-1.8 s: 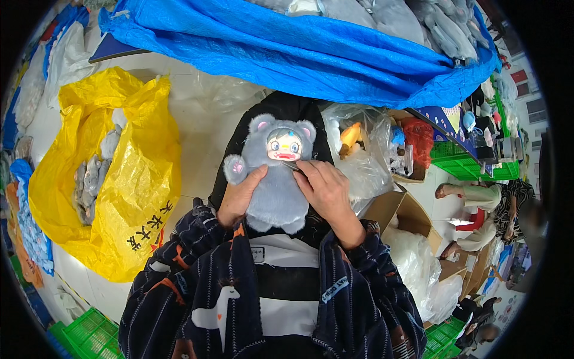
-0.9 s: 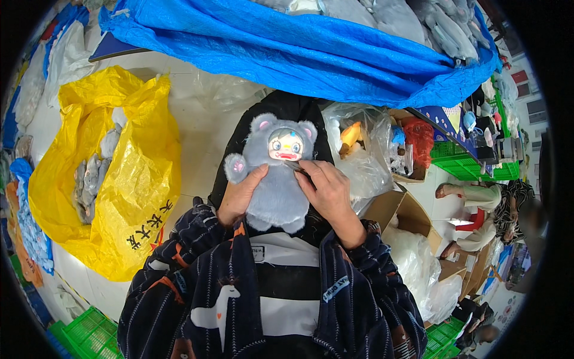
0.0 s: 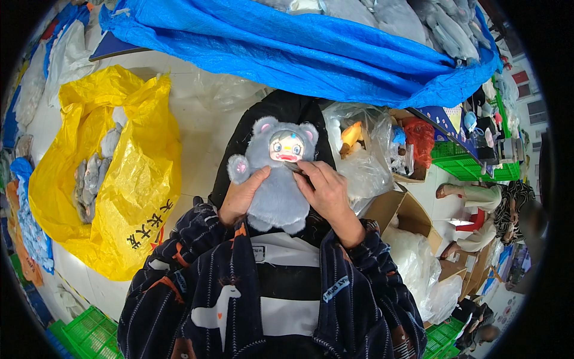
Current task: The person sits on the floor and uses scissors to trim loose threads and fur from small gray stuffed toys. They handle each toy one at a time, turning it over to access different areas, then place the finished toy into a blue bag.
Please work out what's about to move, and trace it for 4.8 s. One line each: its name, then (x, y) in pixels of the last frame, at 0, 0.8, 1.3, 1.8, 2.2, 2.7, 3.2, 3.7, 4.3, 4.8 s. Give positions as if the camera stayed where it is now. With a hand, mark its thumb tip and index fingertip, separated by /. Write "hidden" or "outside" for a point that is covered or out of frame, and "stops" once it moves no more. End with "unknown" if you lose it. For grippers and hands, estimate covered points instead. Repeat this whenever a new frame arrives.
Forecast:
gray plush bear pouch with doll face: (279, 176) (282, 170) (280, 165) (279, 166) (272, 159) (276, 161) (284, 161) (279, 160) (273, 172) (284, 174)
small metal thread scissors: (299, 171) (306, 174) (330, 171) (309, 176) (355, 165) (344, 153) (342, 164) (327, 173) (326, 180) (339, 172)
left hand: (266, 168)/(272, 164) (275, 172)/(276, 163) (266, 170)/(270, 164) (275, 178)/(275, 170) (246, 162)/(260, 157) (250, 167)/(261, 159) (258, 164)/(266, 157) (248, 162)/(259, 155) (234, 140)/(242, 138) (258, 188)/(258, 154)
right hand: (297, 176)/(300, 165) (295, 173)/(299, 164) (310, 167)/(312, 167) (294, 173)/(299, 174) (343, 161)/(343, 165) (327, 153)/(328, 144) (329, 168)/(321, 153) (300, 175)/(300, 166) (298, 184)/(300, 172) (310, 180)/(312, 165)

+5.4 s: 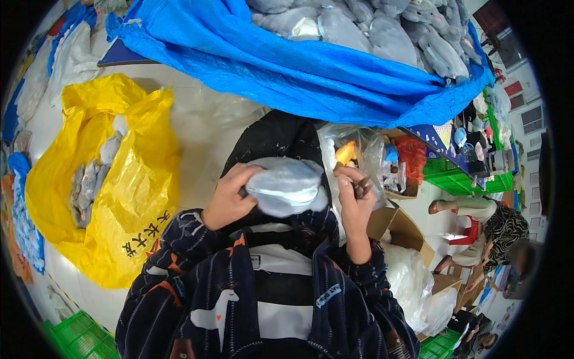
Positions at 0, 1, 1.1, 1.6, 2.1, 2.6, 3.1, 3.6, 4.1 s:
gray plush bear pouch with doll face: (285, 187) (302, 175) (304, 171) (304, 177) (309, 181) (307, 185) (306, 189) (311, 190) (309, 185)
small metal thread scissors: (361, 187) hidden hidden hidden (303, 196) (316, 197) (316, 202) (321, 207) (332, 208)
left hand: (257, 194)/(261, 171) (277, 187)/(278, 173) (279, 182)/(284, 163) (285, 189)/(292, 167) (293, 194)/(298, 174) (294, 199)/(293, 186) (295, 203)/(293, 190) (297, 204)/(301, 193) (307, 205)/(311, 192)
right hand: (340, 179)/(338, 171) (283, 190)/(290, 183) (285, 186)/(294, 175) (293, 188)/(298, 179) (301, 199)/(309, 193) (315, 199)/(314, 188) (315, 205)/(315, 193) (320, 207)/(322, 199) (320, 202)/(326, 202)

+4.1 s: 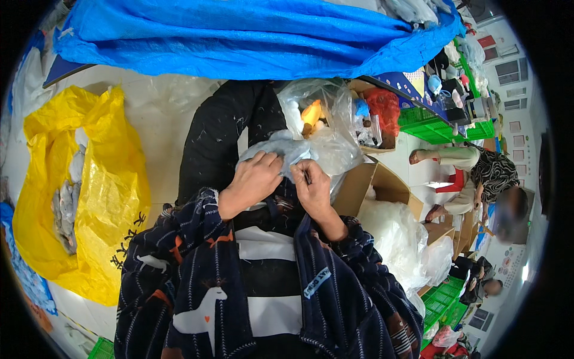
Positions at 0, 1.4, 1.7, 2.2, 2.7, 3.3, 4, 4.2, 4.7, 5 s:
gray plush bear pouch with doll face: (277, 154) (277, 162) (275, 156) (275, 160) (274, 165) (273, 164) (272, 163) (273, 163) (272, 160) (268, 163)
small metal thread scissors: (306, 175) (298, 165) (304, 156) (303, 151) (302, 153) (295, 153) (295, 151) (296, 150) (297, 151) (287, 157)
left hand: (278, 176)/(280, 161) (281, 161)/(273, 156) (279, 154)/(271, 145) (276, 157)/(277, 151) (272, 161)/(272, 156) (275, 163)/(267, 150) (273, 159)/(275, 149) (272, 158)/(275, 151) (276, 160)/(268, 146) (271, 161)/(267, 153)
right hand: (292, 171)/(298, 170) (293, 163)/(298, 155) (289, 150)/(294, 151) (288, 149)/(293, 153) (288, 149)/(295, 153) (283, 152)/(289, 150) (282, 148)/(287, 152) (283, 147)/(288, 153) (281, 150)/(287, 153) (282, 160)/(283, 148)

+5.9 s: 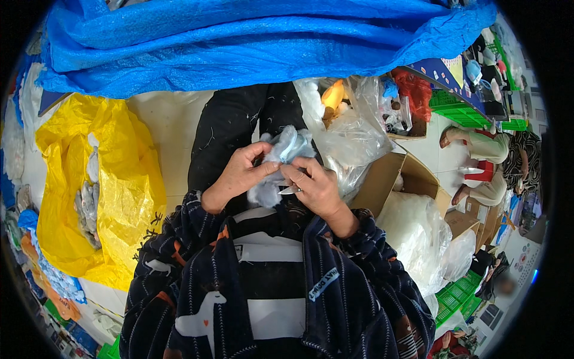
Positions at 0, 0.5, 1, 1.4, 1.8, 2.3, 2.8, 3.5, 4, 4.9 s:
small metal thread scissors: (292, 188) (299, 174) (291, 172) (300, 162) (303, 159) (287, 165) (285, 166) (281, 165) (278, 175) (287, 165)
left hand: (279, 165)/(276, 158) (276, 164)/(277, 158) (276, 166)/(277, 159) (275, 164)/(277, 156) (267, 161)/(272, 155) (264, 164)/(270, 156) (262, 163)/(269, 155) (262, 163)/(268, 154) (267, 161)/(272, 152) (277, 162)/(274, 153)
right hand: (290, 178)/(287, 167) (292, 171)/(292, 159) (294, 169)/(294, 159) (294, 160)/(299, 152) (298, 166)/(303, 149) (289, 174)/(293, 155) (286, 176)/(288, 157) (283, 173)/(285, 158) (285, 173)/(279, 155) (289, 165)/(282, 150)

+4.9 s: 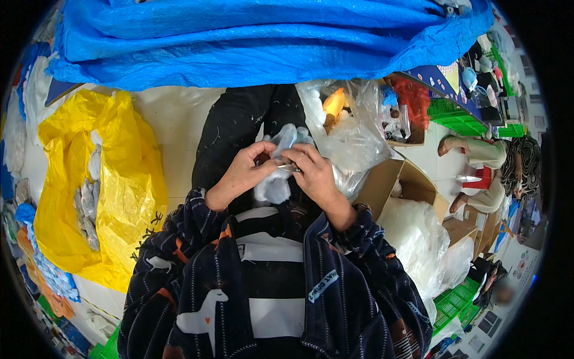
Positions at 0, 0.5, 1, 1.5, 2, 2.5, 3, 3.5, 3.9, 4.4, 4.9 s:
gray plush bear pouch with doll face: (281, 162) (288, 158) (288, 155) (283, 156) (285, 181) (278, 190) (281, 189) (273, 189) stops
small metal thread scissors: (290, 166) (289, 169) (297, 159) (308, 155) (310, 170) (325, 188) (318, 193) (323, 193) (321, 194) (320, 192) (314, 198)
left hand: (280, 163)/(278, 154) (291, 166)/(276, 149) (287, 161)/(280, 153) (290, 169)/(281, 164) (276, 174)/(276, 159) (293, 196)/(299, 176) (301, 197)/(299, 183) (292, 201)/(294, 175) (290, 193)/(290, 178) (292, 193)/(291, 183) (292, 194)/(295, 179)
right hand: (292, 167)/(285, 151) (297, 168)/(296, 156) (304, 162)/(303, 152) (304, 157)/(304, 150) (301, 174)/(307, 164) (312, 189)/(319, 187) (312, 198)/(321, 188) (306, 190)/(310, 189) (305, 194)/(309, 186) (307, 196)/(311, 186) (305, 202)/(307, 188)

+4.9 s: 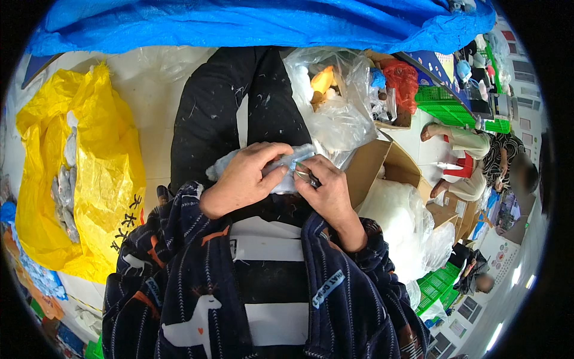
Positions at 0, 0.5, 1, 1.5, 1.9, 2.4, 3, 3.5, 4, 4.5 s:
gray plush bear pouch with doll face: (265, 168) (266, 168) (265, 169) (264, 169) (262, 169) (267, 171) (271, 167) (262, 168) (274, 162) (276, 162)
small metal thread scissors: (307, 176) (311, 179) (316, 174) (309, 173) (303, 185) (332, 177) (336, 167) (305, 140) (307, 194) (297, 192)
left hand: (284, 170)/(287, 155) (286, 176)/(294, 158) (286, 180)/(291, 165) (287, 179)/(289, 164) (286, 184)/(289, 165) (286, 192)/(286, 172) (285, 192)/(279, 175) (261, 193)/(269, 181) (272, 187)/(277, 169) (269, 186)/(272, 170)
right hand: (297, 180)/(299, 165) (298, 180)/(304, 172) (297, 178)/(302, 173) (297, 174)/(303, 164) (296, 189)/(304, 177) (321, 178)/(327, 174) (321, 169)/(320, 173) (293, 147)/(292, 152) (295, 192)/(299, 184) (289, 189)/(294, 180)

